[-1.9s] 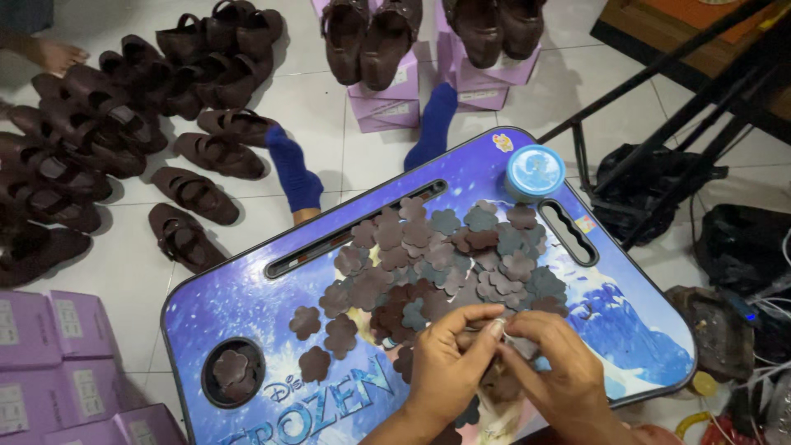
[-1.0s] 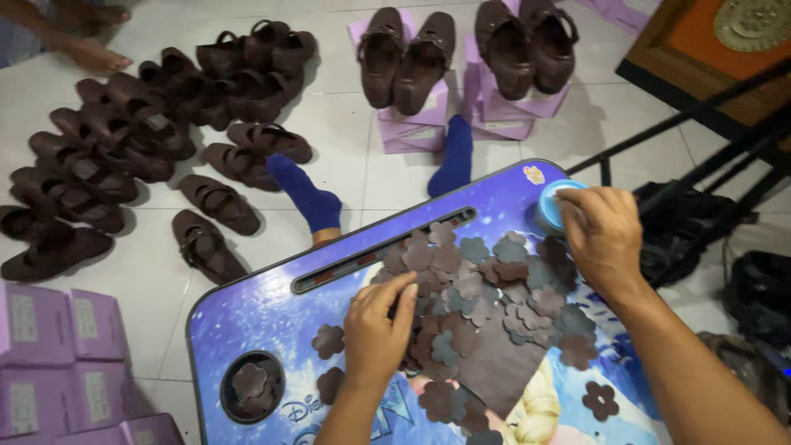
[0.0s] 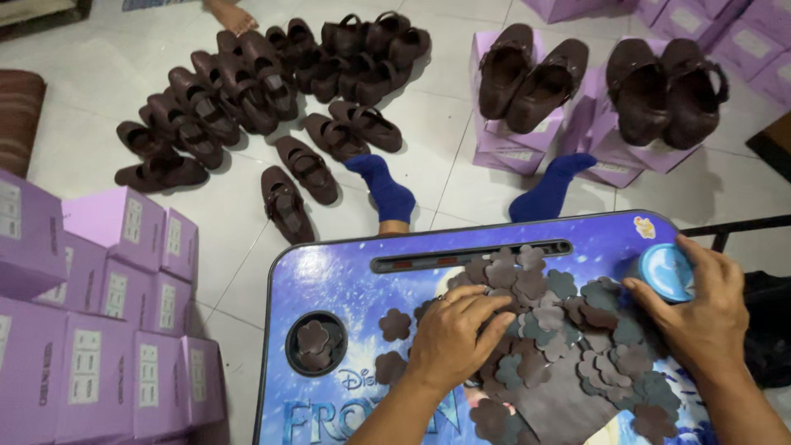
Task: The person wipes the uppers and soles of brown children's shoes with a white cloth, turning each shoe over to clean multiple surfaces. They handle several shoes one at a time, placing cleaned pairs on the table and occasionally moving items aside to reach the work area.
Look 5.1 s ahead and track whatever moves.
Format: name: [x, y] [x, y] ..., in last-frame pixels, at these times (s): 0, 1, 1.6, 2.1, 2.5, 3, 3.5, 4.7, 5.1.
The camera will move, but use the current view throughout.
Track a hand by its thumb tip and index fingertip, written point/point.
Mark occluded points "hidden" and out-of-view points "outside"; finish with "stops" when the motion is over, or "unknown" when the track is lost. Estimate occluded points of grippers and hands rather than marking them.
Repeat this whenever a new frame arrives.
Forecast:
left hand: [510, 320]/[503, 303] [515, 316]/[513, 299] [517, 312]/[514, 294] [508, 304]/[507, 286] [424, 241]/[424, 230] [437, 264]/[432, 244] stops
right hand: [629, 286]/[685, 248] [644, 284]/[699, 251] [641, 282]/[701, 244] [636, 283]/[687, 237] [643, 285]/[692, 241] [642, 285]/[693, 241] [634, 283]/[682, 238] stops

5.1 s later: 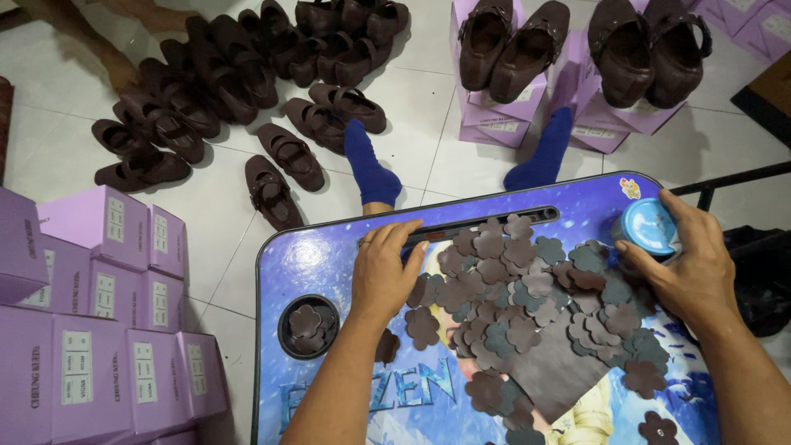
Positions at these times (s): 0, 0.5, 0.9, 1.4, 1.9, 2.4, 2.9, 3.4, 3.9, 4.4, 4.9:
brown strap shoe: hidden hidden hidden [254, 261] [254, 261] [262, 258] [262, 264] [199, 223] [426, 299] [456, 337] [459, 338]
brown strap shoe: hidden hidden hidden [222, 283] [222, 283] [226, 268] [225, 271] [135, 218] [385, 236] [453, 267] [455, 276]
left hand: [425, 246]/[417, 221] [423, 244]/[417, 222] [425, 245]/[417, 221] [428, 242]/[418, 221] [376, 197]/[366, 177] [257, 281]/[226, 294] [248, 287]/[233, 295] [167, 264]/[155, 276] [350, 307]/[339, 301] [401, 312]/[397, 288] [384, 385]/[349, 328]
right hand: [619, 250]/[665, 196] [617, 250]/[664, 195] [619, 250]/[665, 195] [622, 249]/[670, 198] [631, 246]/[680, 195] [649, 253]/[699, 215] [654, 258]/[705, 213] [630, 244]/[679, 195] [614, 239]/[661, 191] [609, 245]/[633, 201] [679, 227]/[672, 209]

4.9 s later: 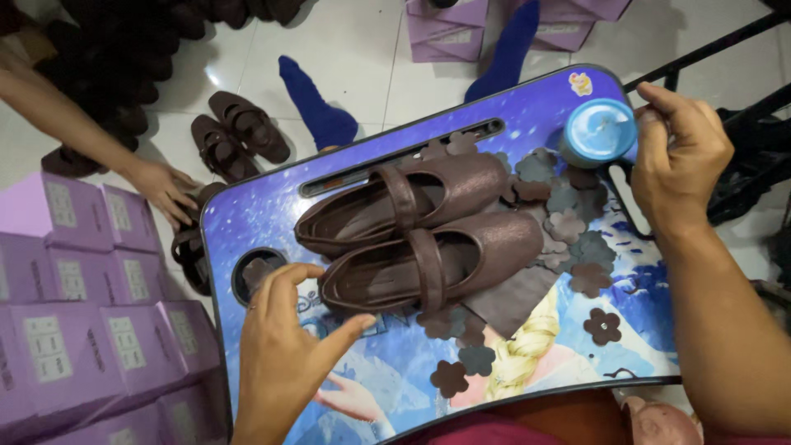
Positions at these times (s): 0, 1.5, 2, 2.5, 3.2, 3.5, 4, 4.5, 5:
brown strap shoe: [430, 266] [409, 281] [358, 287] [345, 275] [384, 283] [396, 275] [414, 267] [373, 294] [368, 297]
small white cloth: [640, 114] [638, 184] outside outside [769, 418] [777, 427] [762, 393] [743, 351] [528, 286]
clear bottle with yellow cap: hidden hidden [732, 383] [699, 374] [742, 374] [739, 374] [741, 370] [748, 375] [758, 383]
left hand: [363, 320]/[319, 272] [326, 296]/[330, 271] [276, 262]/[271, 238] [269, 247]/[256, 225] [492, 309]/[490, 247] [516, 310]/[502, 235] [530, 311]/[521, 232] [510, 296]/[483, 259] [492, 302]/[472, 264]
right hand: [652, 116]/[643, 97] [623, 163]/[634, 142] outside [715, 379]/[722, 372] outside outside [760, 370]/[777, 369] [784, 340]/[782, 326] [528, 269]/[523, 256]

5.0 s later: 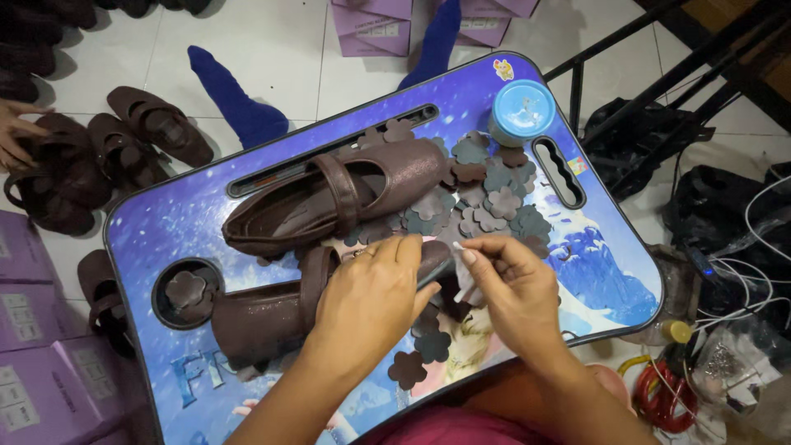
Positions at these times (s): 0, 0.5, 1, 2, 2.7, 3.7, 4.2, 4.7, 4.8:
brown strap shoe: [309, 303] [308, 307] [308, 310] [367, 265] [401, 274] [417, 314] [463, 253] [452, 261] [458, 261]
small white cloth: [467, 272] [459, 274] [450, 277] [499, 284] [511, 247] [488, 248] [476, 249] hidden hidden
left hand: [436, 292]/[412, 256] [432, 297]/[412, 256] [431, 297]/[413, 259] [436, 293]/[431, 253] [486, 311]/[504, 263] [369, 293]/[361, 273] [483, 361]/[455, 246] [447, 366]/[448, 321] [451, 366]/[450, 327]
right hand: [466, 256]/[461, 244] [458, 272]/[459, 261] [456, 275]/[455, 267] [501, 295]/[506, 280] [522, 242]/[522, 229] [483, 362]/[461, 341] [482, 257]/[486, 241] [456, 272]/[454, 266] [453, 301]/[443, 291]

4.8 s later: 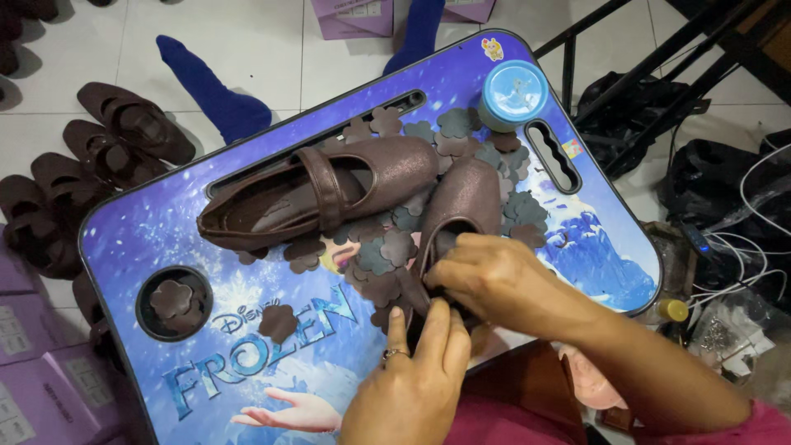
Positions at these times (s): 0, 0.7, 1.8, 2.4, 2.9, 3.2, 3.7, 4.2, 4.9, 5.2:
brown strap shoe: [451, 247] [452, 246] [453, 245] [446, 277] [444, 280] [433, 258] [446, 273] [447, 276] [443, 254] [498, 246]
small white cloth: hidden hidden [443, 287] [491, 243] [441, 394] [523, 276] [513, 236] [515, 214] [569, 225] [592, 243]
left hand: [449, 354]/[446, 315] [447, 351]/[446, 313] [442, 350]/[444, 301] [436, 429]/[383, 286] [448, 396]/[385, 299] [397, 368]/[393, 298] [411, 389]/[411, 334] [408, 367]/[360, 287] [378, 333]/[384, 289] [437, 291]/[403, 243]
right hand: [448, 289]/[437, 280] [459, 287]/[454, 278] [460, 288]/[461, 276] [495, 255]/[499, 236] [454, 377]/[454, 366] [530, 276]/[535, 266] [520, 230]/[523, 222] [517, 214]/[522, 204] [583, 213]/[589, 201] [605, 229]/[610, 219]

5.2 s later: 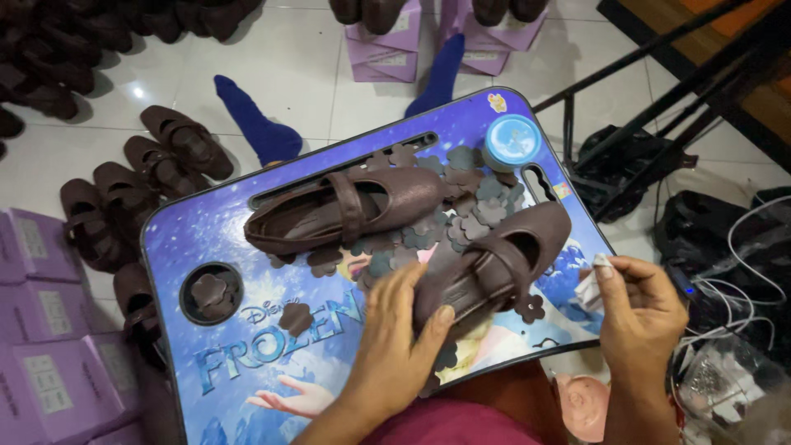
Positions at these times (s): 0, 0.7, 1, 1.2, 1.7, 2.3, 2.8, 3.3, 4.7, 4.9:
brown strap shoe: [494, 269] [467, 269] stops
brown strap shoe: [345, 209] [355, 210] [352, 213] [354, 213] [361, 239] [352, 246] [365, 256] [368, 277] [370, 283] [352, 262]
small white cloth: [591, 282] [500, 262] [506, 269] [500, 270] [452, 268] [368, 260] [413, 213] [419, 232] [403, 246] [427, 221]
left hand: [442, 313]/[414, 267] [351, 187]/[343, 203] [321, 189]/[327, 198] [368, 209]/[348, 215] [364, 294]/[338, 251] [350, 261]/[335, 234] [360, 292]/[357, 270] [333, 261]/[339, 259] [352, 316]/[355, 228] [326, 213]/[321, 187]
right hand: [603, 270]/[608, 260] [507, 258]/[509, 248] [510, 264]/[512, 254] [506, 265]/[509, 255] [459, 267]/[463, 255] [377, 257]/[379, 247] [419, 223]/[421, 211] [422, 227]/[427, 219] [416, 241]/[418, 229] [430, 239]/[430, 225]

